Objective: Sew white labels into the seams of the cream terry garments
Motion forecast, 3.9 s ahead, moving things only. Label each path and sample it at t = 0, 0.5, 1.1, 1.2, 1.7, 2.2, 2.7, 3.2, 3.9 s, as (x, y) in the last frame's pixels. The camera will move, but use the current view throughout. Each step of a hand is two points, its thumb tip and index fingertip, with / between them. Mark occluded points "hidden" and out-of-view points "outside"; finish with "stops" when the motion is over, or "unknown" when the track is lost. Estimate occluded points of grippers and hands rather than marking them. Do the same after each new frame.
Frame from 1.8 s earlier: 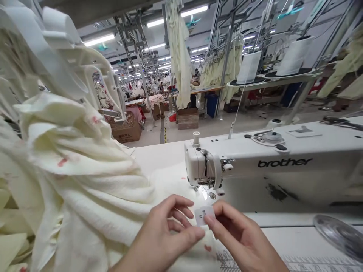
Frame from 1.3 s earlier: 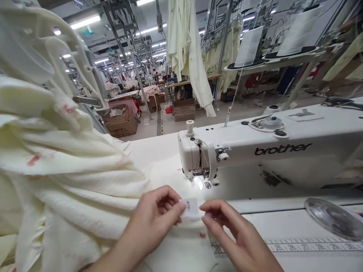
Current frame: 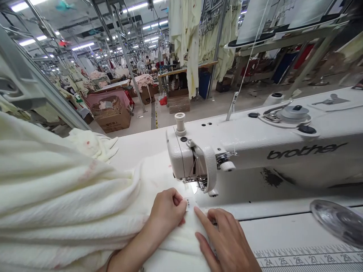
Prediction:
small white label: (190, 204) (190, 204) (191, 204) (191, 205) (190, 205) (183, 188) (183, 191) (184, 190) (186, 187)
cream terry garment: (85, 204) (87, 203) (81, 205) (80, 207) (82, 205) (80, 195) (81, 196) (83, 194) (87, 192)
left hand: (185, 202)/(183, 206) (184, 202)/(183, 205) (183, 233)/(192, 209) (184, 239)/(191, 212) (186, 234)/(194, 211) (178, 221)/(189, 203) (176, 216)/(187, 198) (175, 213)/(187, 197) (173, 200)/(183, 190)

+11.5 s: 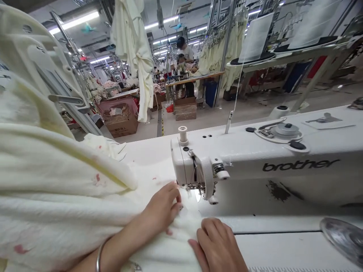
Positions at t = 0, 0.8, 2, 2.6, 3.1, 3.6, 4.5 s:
small white label: hidden (192, 211) (192, 211) (193, 210) (193, 209) (188, 198) (190, 196)
cream terry garment: (85, 204) (99, 204) (99, 204) (99, 203) (101, 200) stops
left hand: (178, 202)/(181, 204) (187, 206)/(187, 209) (180, 209)/(184, 203) (184, 238)/(195, 216) (183, 237)/(196, 216) (180, 227)/(191, 209) (178, 219)/(190, 203)
right hand: (199, 236)/(200, 246) (200, 239)/(198, 216) stops

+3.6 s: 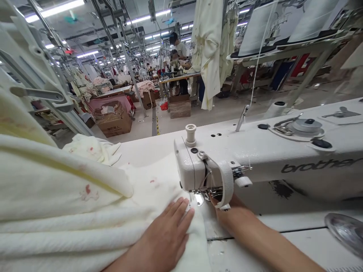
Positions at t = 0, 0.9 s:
left hand: (184, 234)/(195, 213) (182, 225)/(194, 207)

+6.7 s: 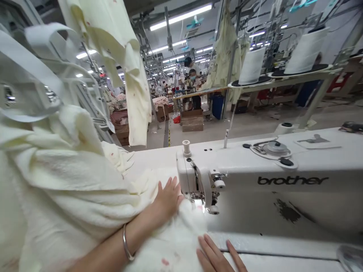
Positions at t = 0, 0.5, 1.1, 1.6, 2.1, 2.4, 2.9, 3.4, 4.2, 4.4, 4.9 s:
cream terry garment: (94, 200) (87, 211) (87, 211) (87, 211) (110, 203) (116, 202) (122, 203) (121, 204) (118, 204) stops
small white label: hidden (111, 127) (192, 259) (182, 222) (194, 226) (200, 228) (202, 228) (201, 230) stops
left hand: (182, 195)/(186, 190) (114, 126)/(114, 125) (191, 269)/outside (182, 223)/(178, 231) (182, 208)/(185, 213) (196, 222)/(194, 227) (196, 226)/(195, 229) (196, 225)/(196, 229) (188, 257)/(204, 238) stops

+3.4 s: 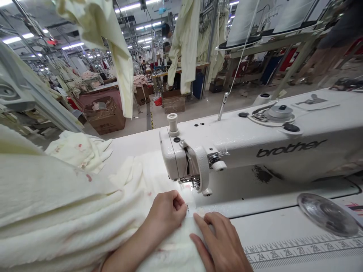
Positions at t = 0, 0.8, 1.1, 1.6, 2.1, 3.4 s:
cream terry garment: (82, 215) (76, 218) (76, 217) (75, 215) (75, 205) (77, 206)
small white label: (190, 209) (191, 211) (191, 211) (188, 212) (181, 191) (179, 186)
left hand: (185, 205)/(184, 209) (179, 240)/(194, 217) (178, 239)/(193, 218) (177, 238)/(193, 217) (172, 220)/(185, 200) (169, 206)/(179, 192)
right hand: (200, 232)/(195, 216) (200, 233)/(196, 217) (201, 233)/(195, 216) (205, 210)/(198, 206) unknown

